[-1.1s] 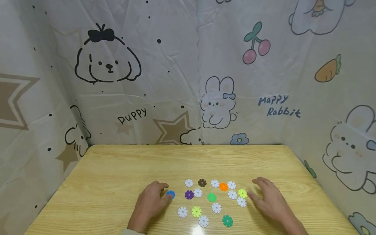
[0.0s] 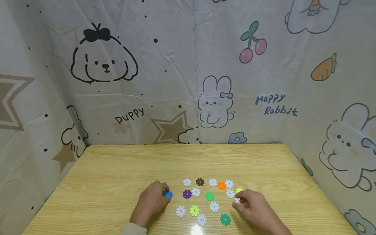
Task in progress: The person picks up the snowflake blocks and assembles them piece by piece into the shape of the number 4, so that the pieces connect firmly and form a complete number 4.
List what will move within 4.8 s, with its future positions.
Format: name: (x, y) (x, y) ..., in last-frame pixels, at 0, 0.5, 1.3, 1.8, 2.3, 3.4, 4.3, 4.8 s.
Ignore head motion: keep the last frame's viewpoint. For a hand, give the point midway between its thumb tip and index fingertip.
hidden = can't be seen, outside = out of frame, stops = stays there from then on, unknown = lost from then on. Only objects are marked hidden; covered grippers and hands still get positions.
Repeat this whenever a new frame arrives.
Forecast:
blue snowflake block: (169, 195) (169, 195) (168, 196) (167, 198) (171, 196) (187, 201) (191, 203) (192, 203)
dark green snowflake block: (225, 219) (225, 219) (225, 219) (226, 219) (225, 216) (210, 204) (199, 204) (200, 204)
left hand: (171, 192) (171, 193) (171, 195) (170, 197) (174, 196) (190, 201) (194, 203) (195, 203)
right hand: (231, 199) (226, 210) (223, 217) (224, 216) (223, 217) (210, 203) (200, 202) (200, 202)

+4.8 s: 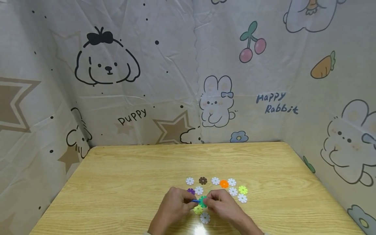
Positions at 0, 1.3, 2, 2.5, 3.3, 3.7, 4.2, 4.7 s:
blue snowflake block: (195, 201) (192, 200) (187, 196) (185, 195) stops
dark green snowflake block: (203, 202) (200, 201) (195, 197) (192, 196) stops
white snowflake block: (205, 217) (205, 217) (205, 217) (205, 217) (205, 218) (205, 216) (207, 214) (209, 207)
left hand: (198, 201) (195, 200) (191, 197) (188, 197) stops
right hand: (204, 200) (201, 201) (202, 204) (203, 212) (204, 216) (204, 215) (206, 214) (207, 206)

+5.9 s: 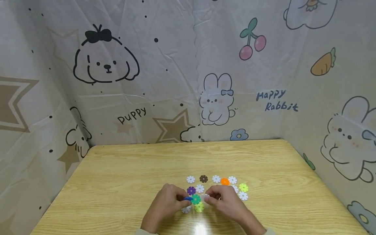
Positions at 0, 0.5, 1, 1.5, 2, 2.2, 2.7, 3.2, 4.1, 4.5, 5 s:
dark green snowflake block: (196, 199) (196, 200) (197, 201) (196, 199) (194, 200) (194, 199) (190, 198) (189, 205) (182, 202) stops
white snowflake block: (205, 198) (205, 199) (205, 199) (204, 198) (201, 198) (202, 197) (198, 198) (195, 199) (189, 196) stops
left hand: (191, 200) (191, 201) (192, 201) (191, 200) (190, 199) (189, 196) (193, 195) (193, 197) (187, 194) stops
right hand: (203, 196) (203, 198) (203, 199) (202, 198) (201, 200) (201, 200) (197, 200) (195, 200) (198, 203) stops

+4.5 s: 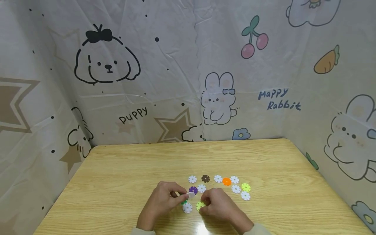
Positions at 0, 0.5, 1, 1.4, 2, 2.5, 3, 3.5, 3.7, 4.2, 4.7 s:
yellow-green snowflake block: (201, 206) (202, 206) (203, 206) (204, 202) (202, 197) (201, 197) (200, 197) (201, 195) (201, 195) (199, 196) (197, 197)
left hand: (189, 193) (189, 193) (189, 194) (190, 197) (192, 197) (193, 197) (193, 196) (194, 194) (194, 195) stops
right hand: (200, 206) (201, 205) (203, 206) (204, 201) (203, 195) (203, 197) (203, 196) (202, 195) (201, 196) (199, 196) (198, 196)

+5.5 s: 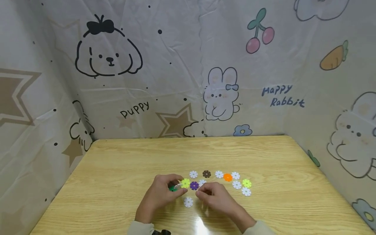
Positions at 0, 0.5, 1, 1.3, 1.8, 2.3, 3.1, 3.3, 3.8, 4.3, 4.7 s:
dark green snowflake block: (173, 188) (171, 188) (171, 188) (172, 189) (172, 189) (175, 191) (178, 194) stops
white snowflake block: (179, 185) (177, 185) (177, 185) (177, 186) (177, 187) (180, 189) (184, 193) (185, 193) (185, 193) (188, 193) (184, 192)
yellow-green snowflake block: (185, 183) (184, 182) (184, 183) (184, 183) (185, 184) (187, 186) (192, 192) (193, 192) (193, 191) (195, 192) (192, 191)
white snowflake block: (188, 202) (188, 202) (188, 202) (189, 202) (192, 201) (198, 196) (201, 187) (201, 188) (200, 187) (202, 187) (198, 187)
left hand: (186, 183) (184, 183) (184, 183) (184, 183) (185, 184) (188, 187) (192, 192) (193, 192) (194, 192) (197, 193) (194, 189)
right hand: (196, 192) (191, 197) (188, 201) (190, 202) (192, 202) (199, 196) (202, 187) (201, 188) (200, 188) (204, 189) (199, 188)

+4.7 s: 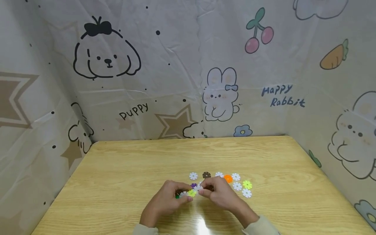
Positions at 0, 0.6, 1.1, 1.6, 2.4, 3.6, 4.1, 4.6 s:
white snowflake block: (225, 201) (225, 201) (225, 201) (225, 201) (225, 201) (223, 202) (221, 200) (214, 194)
right hand: (198, 190) (197, 192) (197, 189) (205, 190) (215, 193) (223, 200) (220, 200) (215, 193)

